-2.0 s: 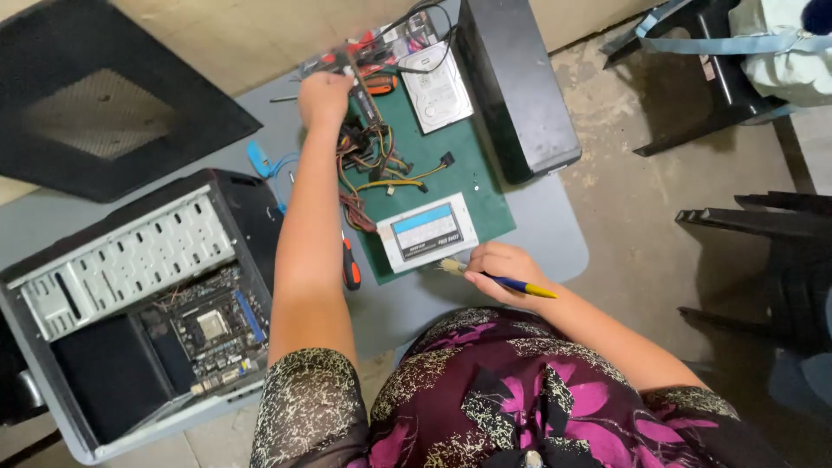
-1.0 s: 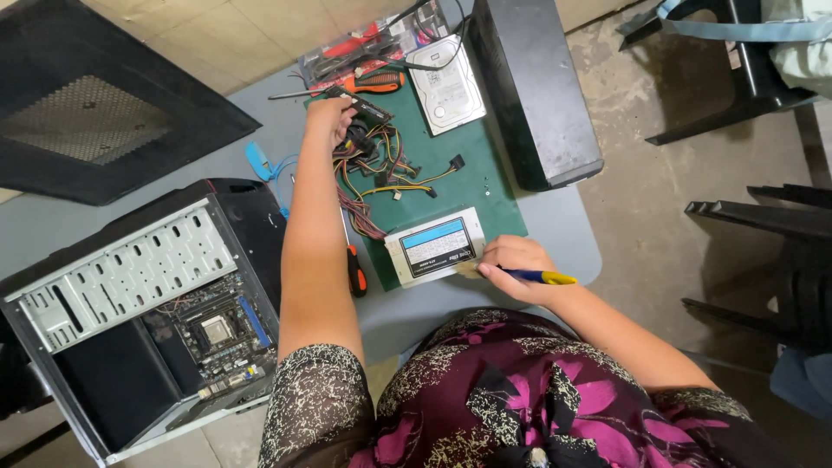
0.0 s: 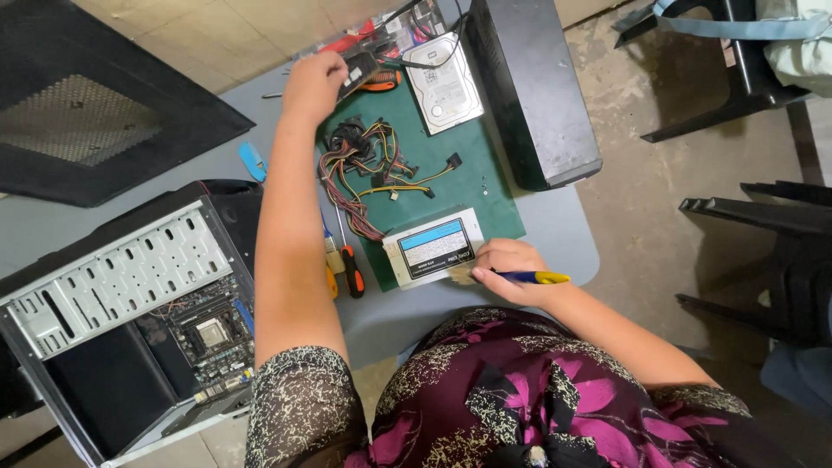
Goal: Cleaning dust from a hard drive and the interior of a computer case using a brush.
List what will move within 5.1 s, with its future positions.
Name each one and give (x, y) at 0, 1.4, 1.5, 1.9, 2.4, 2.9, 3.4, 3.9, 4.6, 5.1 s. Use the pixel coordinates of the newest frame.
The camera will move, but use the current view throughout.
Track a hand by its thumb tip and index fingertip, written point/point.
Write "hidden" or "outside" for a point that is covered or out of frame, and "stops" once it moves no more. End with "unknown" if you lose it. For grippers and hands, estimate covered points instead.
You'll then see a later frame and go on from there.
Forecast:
blue and yellow paintbrush: (512, 276) (512, 281) (512, 280) (527, 273) (534, 280) (604, 231) (517, 244) (499, 267) (470, 282) (465, 254)
black RAM stick: (348, 75) (364, 113) (363, 112) (353, 110) stops
silver coin cell battery: hidden hidden hidden hidden hidden hidden (452, 200) (437, 222) (428, 221) (421, 220)
left hand: (338, 71)/(344, 80) (361, 102)/(360, 100) (362, 95)/(363, 95) (439, 122)/(435, 107) (436, 116)/(424, 108) (461, 137)/(469, 121) (434, 183)/(461, 170) (429, 204)/(453, 187) (418, 204)/(440, 183) (420, 205)/(432, 183)
right hand: (475, 269)/(479, 277) (472, 276)/(478, 285) (474, 273)/(478, 283) (488, 261)/(492, 272) (494, 268)/(498, 278) (566, 211)/(562, 209) (477, 230)/(486, 221) (460, 251)/(470, 249) (431, 273)/(440, 273) (426, 243)/(441, 247)

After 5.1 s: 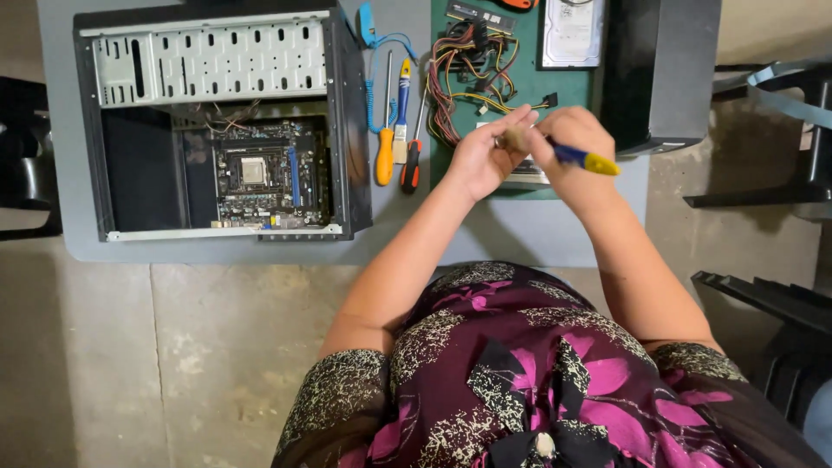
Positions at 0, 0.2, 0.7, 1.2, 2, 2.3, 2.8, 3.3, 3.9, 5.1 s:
blue and yellow paintbrush: (559, 152) (565, 153) (600, 151) (642, 163) (602, 159) (573, 165) (569, 166) (672, 169) (667, 181) (629, 177)
silver coin cell battery: (499, 140) (498, 140) (497, 139) (500, 145) (524, 142) hidden hidden hidden hidden hidden
left hand: (506, 123)/(525, 108) (509, 126)/(525, 105) (500, 129)/(516, 97) (503, 133)/(521, 107) (510, 116)/(533, 107) (510, 115)/(535, 110) (515, 115)/(537, 108) (536, 83)/(559, 68) (508, 94)/(512, 94) (564, 54)/(512, 28)
right hand: (527, 127)/(538, 139) (527, 130)/(536, 142) (558, 128)/(565, 143) (607, 127)/(607, 153) (571, 132)/(575, 143) (538, 137)/(544, 150) (542, 140)/(547, 151) (648, 137)/(641, 158) (643, 150)/(636, 166) (608, 153)/(608, 163)

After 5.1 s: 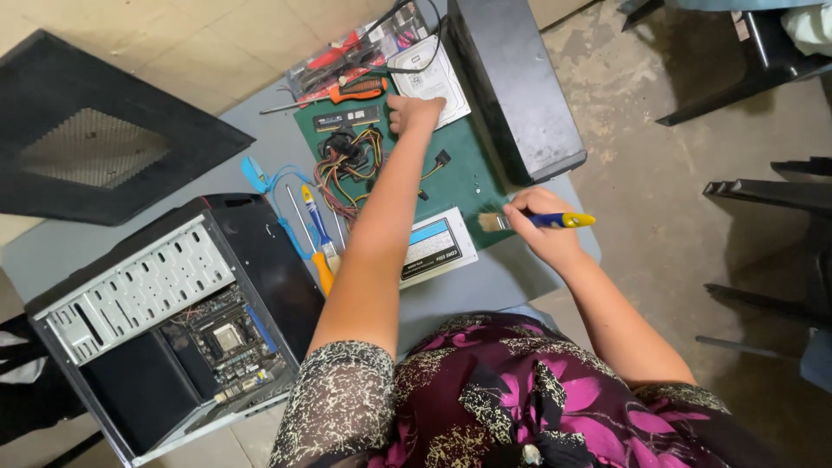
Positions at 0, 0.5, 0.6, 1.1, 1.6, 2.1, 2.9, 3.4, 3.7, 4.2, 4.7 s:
blue and yellow paintbrush: (536, 221) (539, 232) (540, 234) (546, 215) (492, 299) (497, 280) (484, 284) (469, 283) (470, 293) (473, 324) (470, 333)
hard drive: (426, 82) (431, 83) (432, 83) (441, 118) (428, 220) (416, 272) (404, 289) (401, 307) (400, 323) (406, 311) (407, 306)
left hand: (443, 101)/(387, 99) (464, 90)/(397, 75) (464, 91)/(398, 76) (464, 134)/(413, 115) (428, 247)/(395, 188) (416, 289)/(402, 234) (395, 301)/(417, 259) (393, 290)/(416, 270) (386, 288)/(412, 286) (389, 289)/(422, 277) (393, 289)/(423, 278)
right hand: (506, 206)/(512, 214) (511, 219)/(517, 227) (513, 222)/(517, 230) (511, 206)/(517, 211) (445, 297)/(447, 291) (458, 276)/(453, 263) (448, 277)/(445, 265) (440, 279)/(431, 275) (442, 283)/(427, 285) (434, 332)/(420, 328) (427, 332)/(414, 332)

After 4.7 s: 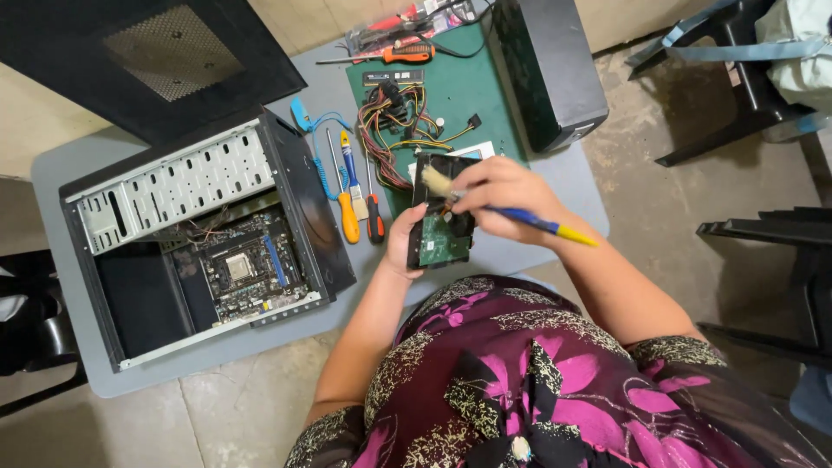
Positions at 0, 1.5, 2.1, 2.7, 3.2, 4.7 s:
blue and yellow paintbrush: (508, 212) (498, 213) (494, 219) (486, 225) (491, 191) (501, 224)
hard drive: (442, 212) (419, 202) (412, 210) (415, 208) (420, 211) (413, 195)
left hand: (427, 206)/(455, 201) (396, 192)/(422, 176) (386, 197)/(412, 184) (392, 203)/(418, 191) (403, 202)/(428, 189) (395, 182)/(420, 169)
right hand: (468, 208)/(455, 211) (454, 204)/(448, 193) (452, 216)/(451, 211) (448, 211)/(444, 204) (451, 179)/(449, 175) (460, 230)/(459, 226)

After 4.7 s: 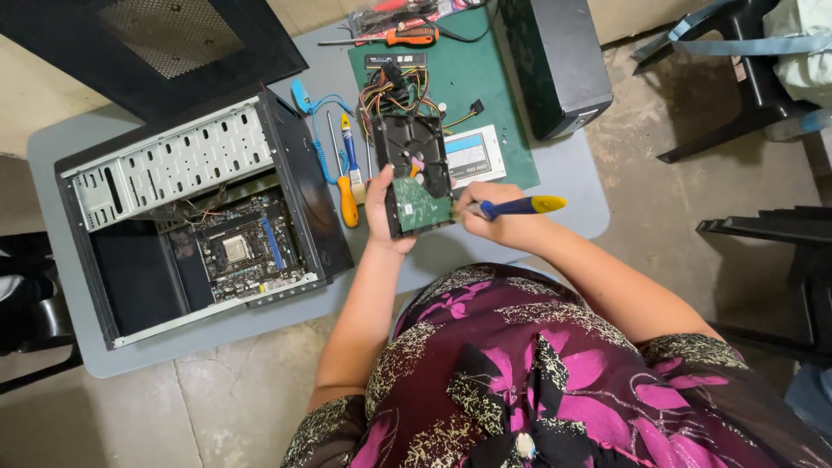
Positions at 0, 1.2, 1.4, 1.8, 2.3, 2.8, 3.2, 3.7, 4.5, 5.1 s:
blue and yellow paintbrush: (503, 208) (469, 190) (466, 193) (502, 126) (514, 116) (500, 153) (510, 145) (511, 189) (467, 203) (480, 197)
hard drive: (415, 175) (434, 196) (436, 202) (438, 197) (426, 207) (424, 214) (422, 216) (410, 206) (421, 205) (419, 210)
left hand: (397, 162)/(423, 149) (407, 162)/(452, 176) (410, 175)/(454, 189) (410, 178)/(453, 179) (427, 257)/(431, 154) (429, 264)/(437, 160) (422, 263)/(434, 160) (388, 234)/(417, 176) (380, 203)/(421, 180) (370, 206)/(411, 174)
right hand: (461, 213)/(460, 210) (417, 206)/(420, 195) (438, 185)/(438, 189) (447, 133)/(446, 124) (451, 139)/(451, 138) (445, 163)/(445, 162) (451, 164)/(447, 162) (433, 174)/(431, 165) (407, 196)/(409, 198) (410, 197)/(411, 193)

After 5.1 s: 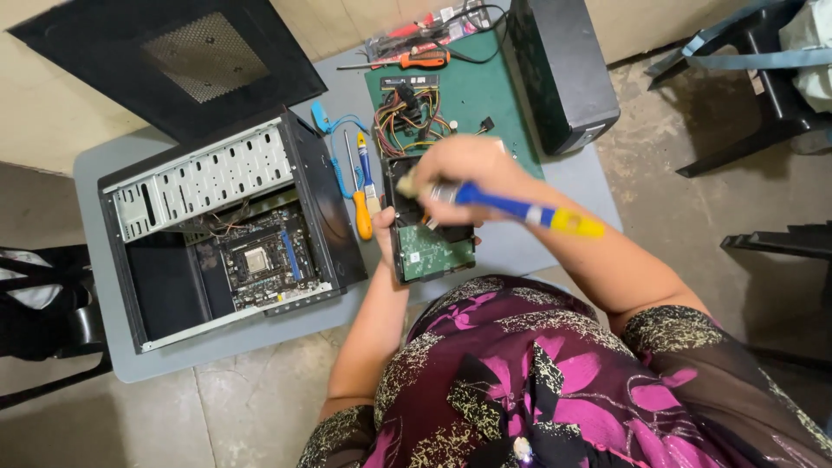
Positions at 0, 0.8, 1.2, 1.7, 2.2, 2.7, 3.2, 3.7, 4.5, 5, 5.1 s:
blue and yellow paintbrush: (487, 202) (464, 200) (471, 192) (491, 186) (472, 165) (466, 128) (490, 157) (479, 164) (466, 191) (578, 115) (592, 110)
hard drive: (432, 218) (435, 220) (437, 219) (414, 210) (418, 207) (430, 207) (426, 203) (415, 197) (417, 198) (401, 195) (414, 190)
left hand: (384, 214)/(424, 184) (401, 203)/(450, 180) (407, 209)/(450, 181) (371, 200)/(423, 167) (378, 197)/(421, 174) (404, 202)/(444, 188) (401, 192)/(436, 177) (381, 175)/(428, 158) (378, 169)/(418, 151) (407, 187)/(417, 177) (389, 172)/(421, 169)
right hand: (420, 203)/(421, 198) (400, 187)/(404, 185) (414, 171)/(419, 165) (447, 189)/(451, 185) (444, 163)/(448, 159) (452, 147)/(457, 139) (437, 163)/(438, 159) (442, 163)/(446, 160) (441, 191)/(445, 187) (493, 140)/(500, 134) (502, 135)/(510, 132)

